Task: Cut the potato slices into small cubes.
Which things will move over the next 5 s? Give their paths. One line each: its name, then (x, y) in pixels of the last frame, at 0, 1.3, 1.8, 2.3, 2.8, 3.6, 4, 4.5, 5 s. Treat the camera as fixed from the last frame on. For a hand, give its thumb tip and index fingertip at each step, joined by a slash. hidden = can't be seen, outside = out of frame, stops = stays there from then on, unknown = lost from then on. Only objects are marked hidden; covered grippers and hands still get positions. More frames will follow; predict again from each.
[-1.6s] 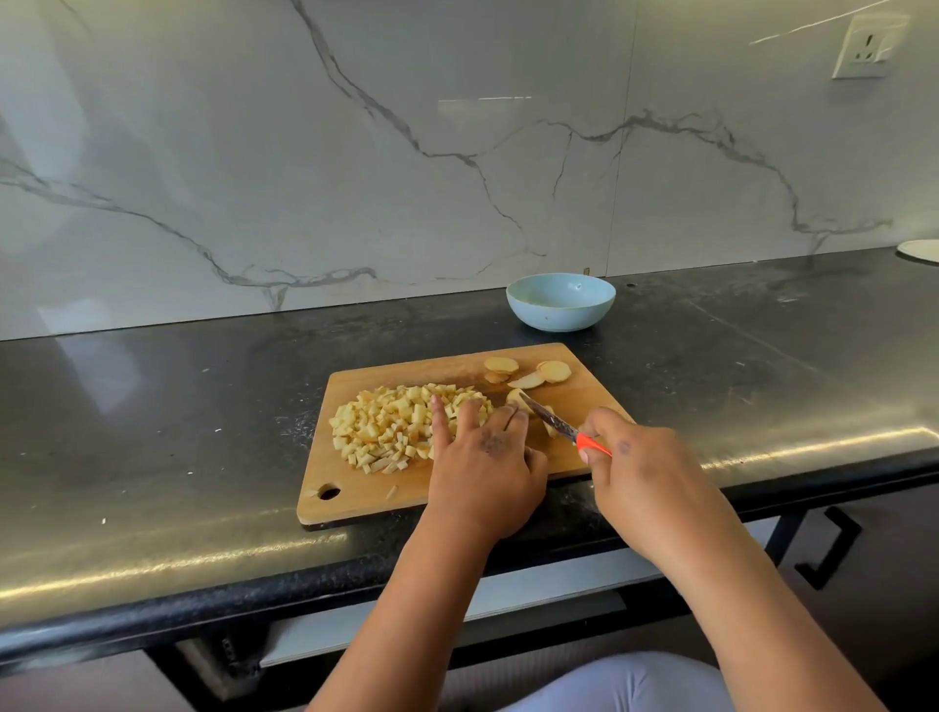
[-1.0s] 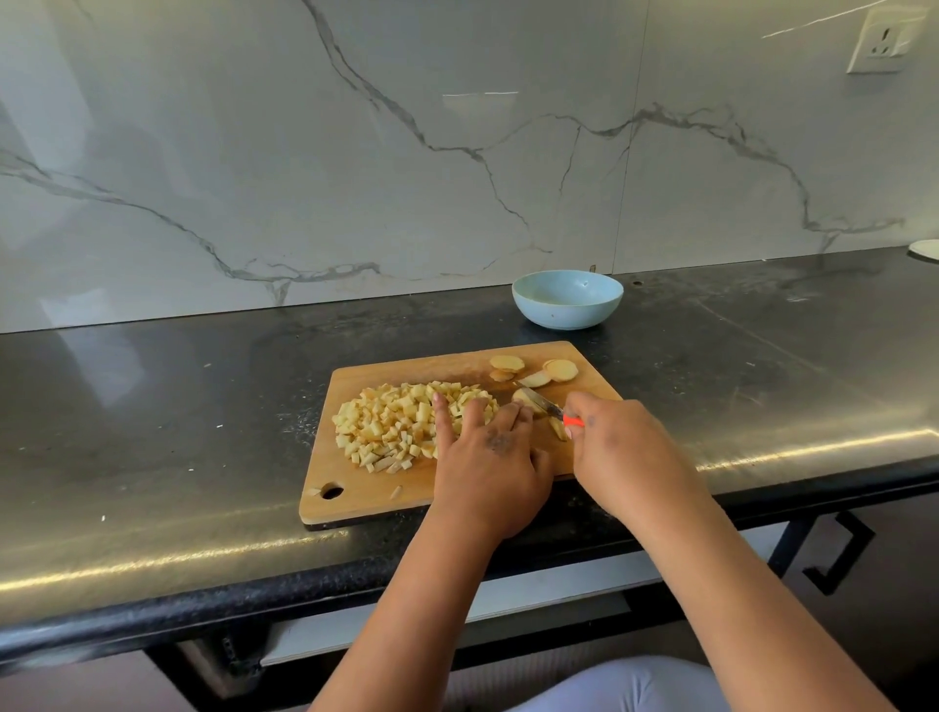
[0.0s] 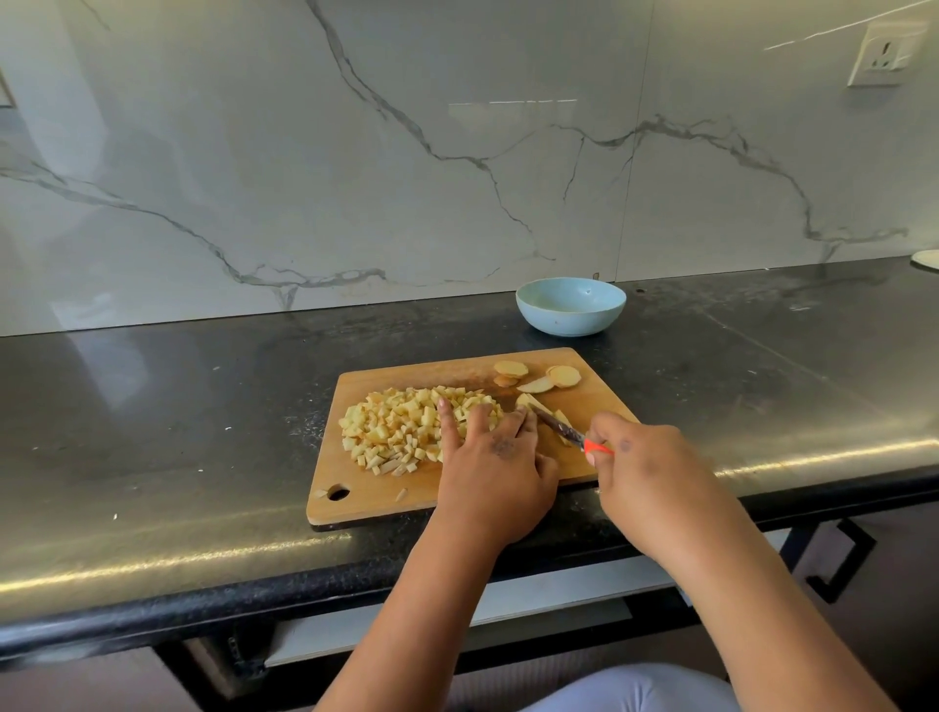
small knife with orange handle: (582, 442) (649, 407) (625, 414) (626, 403) (633, 399) (630, 397) (629, 398) (608, 438) (620, 427)
bunch of cut potato strips: (534, 407) (542, 413) (542, 413) (547, 411) (536, 405) (544, 398) (558, 412) stops
left hand: (544, 440)/(531, 395) (544, 437)/(539, 408) (586, 455)/(562, 380) (591, 426)/(555, 383) (568, 413)/(555, 385) (568, 391)/(524, 378) (569, 412)/(568, 393) (558, 409)/(544, 411) (560, 403)/(548, 406)
right hand: (607, 455)/(593, 455) (654, 403)/(649, 414) (633, 407)/(629, 414) (634, 396)/(626, 397) (639, 393)/(630, 396) (634, 396)/(629, 396) (635, 397)/(628, 398) (618, 446)/(622, 456) (642, 434)/(626, 431)

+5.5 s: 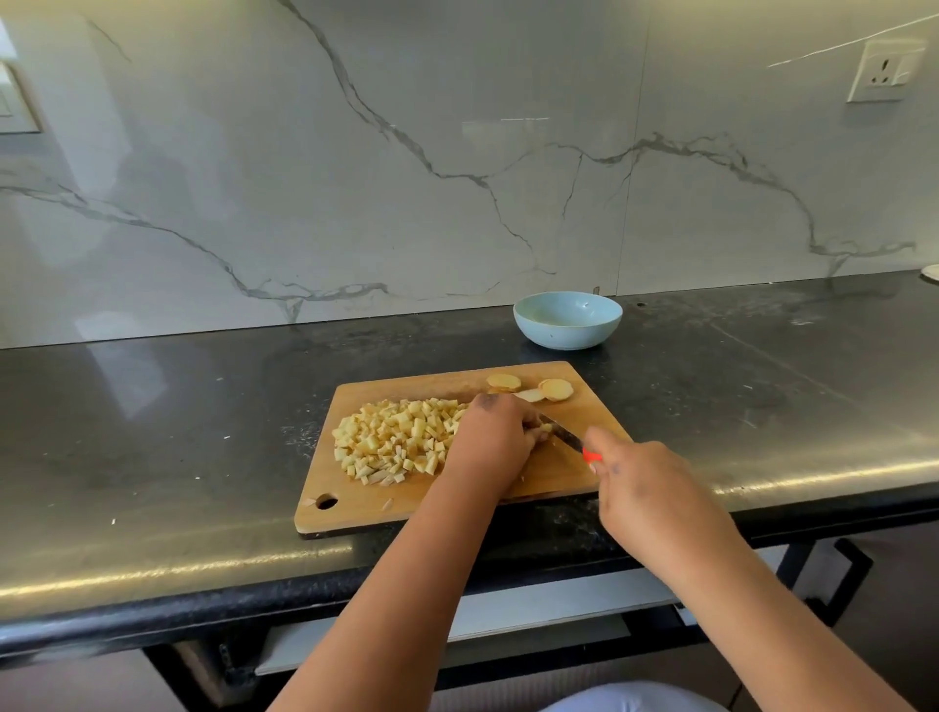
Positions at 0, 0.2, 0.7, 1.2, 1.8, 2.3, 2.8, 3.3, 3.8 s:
small knife with orange handle: (584, 449) (590, 457) (586, 447) (614, 458) (576, 445) (608, 455) (572, 446) (604, 460) (571, 443)
left hand: (546, 420)/(543, 416) (547, 420)/(541, 417) (540, 422)/(534, 415) (540, 423)/(534, 416) (534, 421)/(528, 417) (538, 420)/(523, 415) (517, 419)/(517, 421) stops
right hand: (607, 461)/(595, 465) (605, 467)/(599, 472) (602, 449)/(595, 453) (626, 451)/(617, 458) (587, 447)/(576, 446) (616, 450)/(612, 459) (584, 445)/(573, 450) (611, 454)/(605, 464) (583, 445)/(573, 450)

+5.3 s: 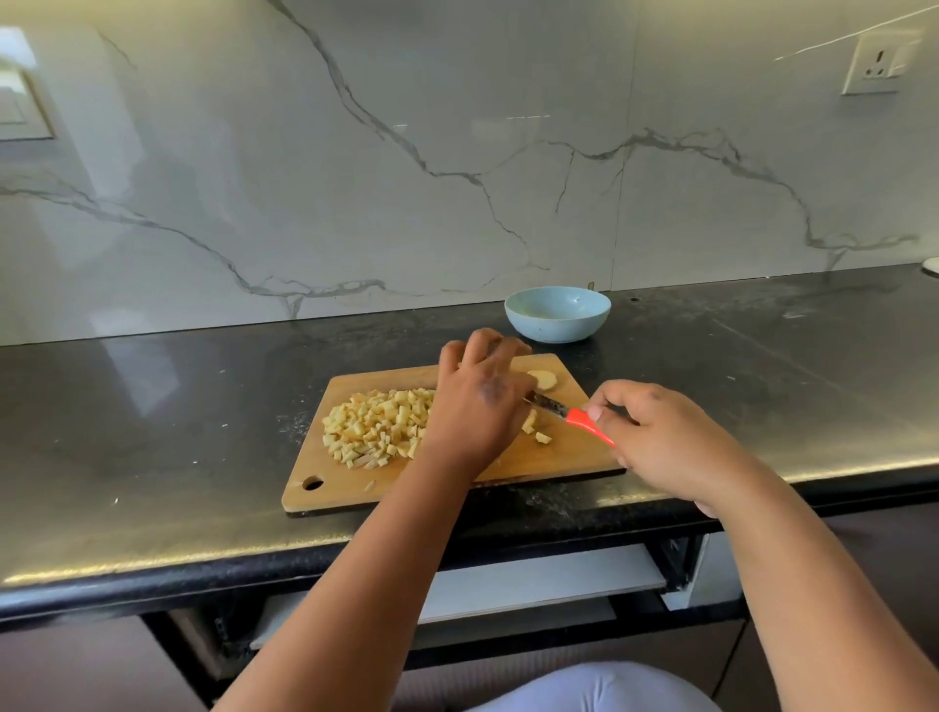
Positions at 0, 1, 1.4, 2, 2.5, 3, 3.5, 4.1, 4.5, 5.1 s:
small knife with orange handle: (569, 414) (598, 398) (578, 401) (572, 399) (581, 387) (592, 379) (597, 398) (574, 434) (550, 436) (576, 434)
bunch of cut potato strips: (531, 423) (447, 432) (447, 432) hidden hidden hidden hidden hidden hidden hidden
round potato slice: (489, 371) (489, 371) (489, 371) (494, 371) (486, 349) (497, 364) (520, 420) stops
left hand: (528, 398)/(529, 391) (459, 386)/(449, 389) (449, 343)/(453, 348) (501, 373)/(478, 363) (474, 346)/(469, 348) (494, 357)/(496, 357) (534, 414)/(513, 389) (503, 413)/(513, 413) (490, 415)/(517, 416) (492, 418)/(519, 419)
right hand: (589, 402)/(584, 425) (626, 388)/(611, 402) (606, 391)/(593, 399) (596, 389)/(586, 384) (608, 384)/(599, 375) (603, 373)/(611, 367) (620, 406)/(608, 402) (590, 430)/(563, 422) (568, 444)/(544, 435) (596, 437)/(596, 436)

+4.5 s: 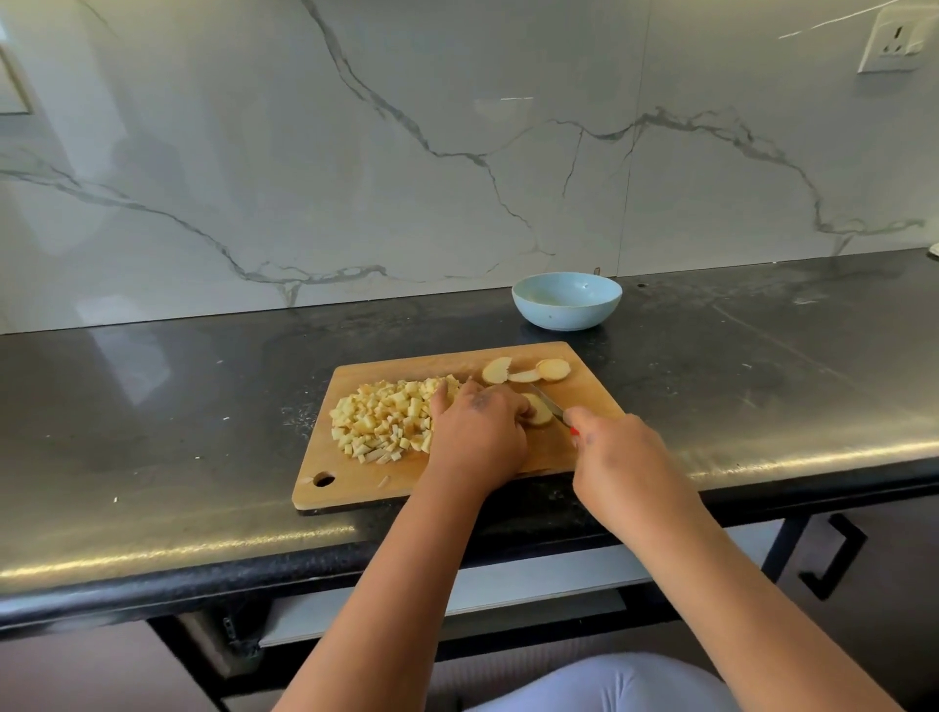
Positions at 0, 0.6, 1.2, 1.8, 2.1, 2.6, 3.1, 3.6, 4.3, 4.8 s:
small knife with orange handle: (571, 429) (601, 427) (576, 429) (583, 436) (575, 431) (595, 437) (555, 420) (610, 423) (541, 417) (582, 430)
right hand: (590, 437)/(564, 427) (622, 430)/(622, 429) (601, 432)/(598, 457) (611, 442)/(599, 455) (597, 438)/(589, 454) (608, 440)/(608, 445) (583, 434)/(566, 438) (622, 424)/(634, 434) (565, 430)/(549, 434) (594, 428)/(601, 436)

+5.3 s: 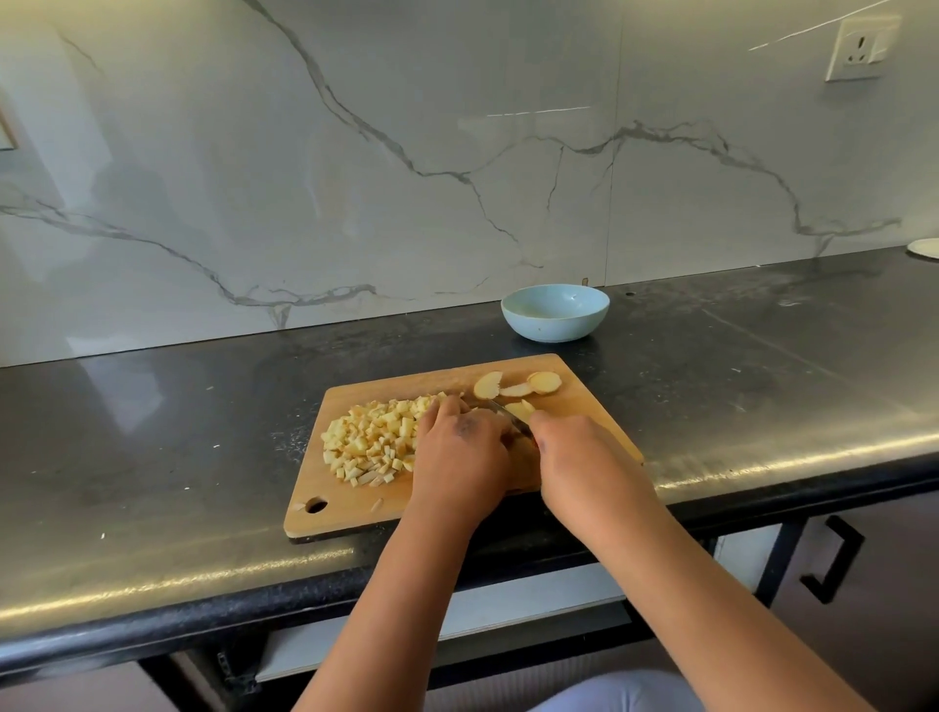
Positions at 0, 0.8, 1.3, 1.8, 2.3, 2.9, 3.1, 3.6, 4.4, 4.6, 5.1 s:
small knife with orange handle: (530, 433) (575, 449) (575, 457) (622, 422) (617, 429) (631, 419) (631, 417) (633, 413) (638, 405) (628, 410) (620, 413)
round potato slice: (519, 414) (519, 414) (520, 414) (528, 409) hidden hidden hidden (542, 409) (552, 427) (536, 421) (530, 420)
left hand: (492, 426)/(511, 435) (502, 431)/(527, 414) (504, 431)/(527, 418) (540, 402)/(519, 395) (558, 410)/(537, 422) (531, 405)/(519, 399) (532, 405)/(527, 408) (544, 404)/(556, 378) (559, 409)/(565, 398) (540, 396)/(548, 394) (547, 417)/(531, 412)
right hand: (556, 449)/(534, 442) (593, 456)/(592, 467) (592, 458)/(589, 477) (631, 417)/(643, 426) (625, 429)/(633, 428) (639, 414)/(648, 421) (639, 412)/(648, 420) (643, 407)/(649, 416) (647, 401)/(653, 411) (637, 405)/(644, 416) (631, 413)/(636, 419)

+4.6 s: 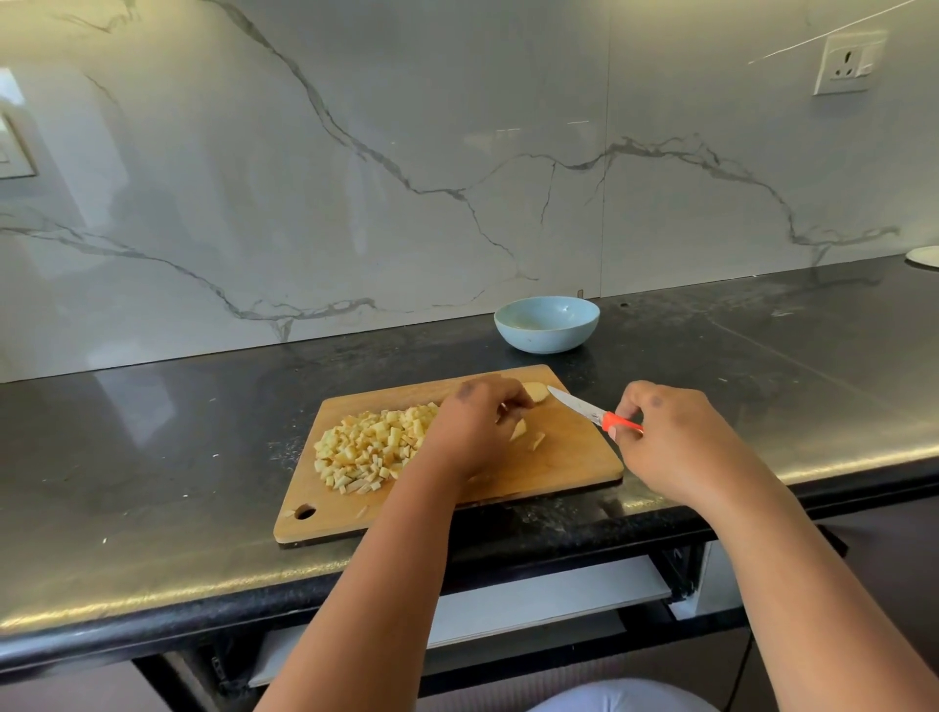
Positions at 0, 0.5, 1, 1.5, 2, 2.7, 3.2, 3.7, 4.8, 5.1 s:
small knife with orange handle: (605, 418) (597, 422) (592, 430) (573, 435) (582, 425) (582, 428) (562, 451) (585, 454) (563, 456) (530, 443)
left hand: (524, 406)/(531, 403) (530, 426)/(516, 421) (525, 425)/(504, 422) (525, 429)/(513, 438) (534, 426)/(528, 422) (525, 421)/(514, 406) (524, 421)/(520, 428) (523, 425)/(516, 424) (509, 424)/(510, 423) (495, 436)/(513, 437)
right hand: (613, 414)/(620, 425) (608, 421)/(613, 427) (600, 430)/(607, 437) (586, 443)/(582, 434) (595, 437)/(586, 423) (598, 438)/(583, 412) (579, 460)/(564, 458) (603, 464)/(591, 456) (578, 466)/(570, 463) (554, 454)/(538, 465)

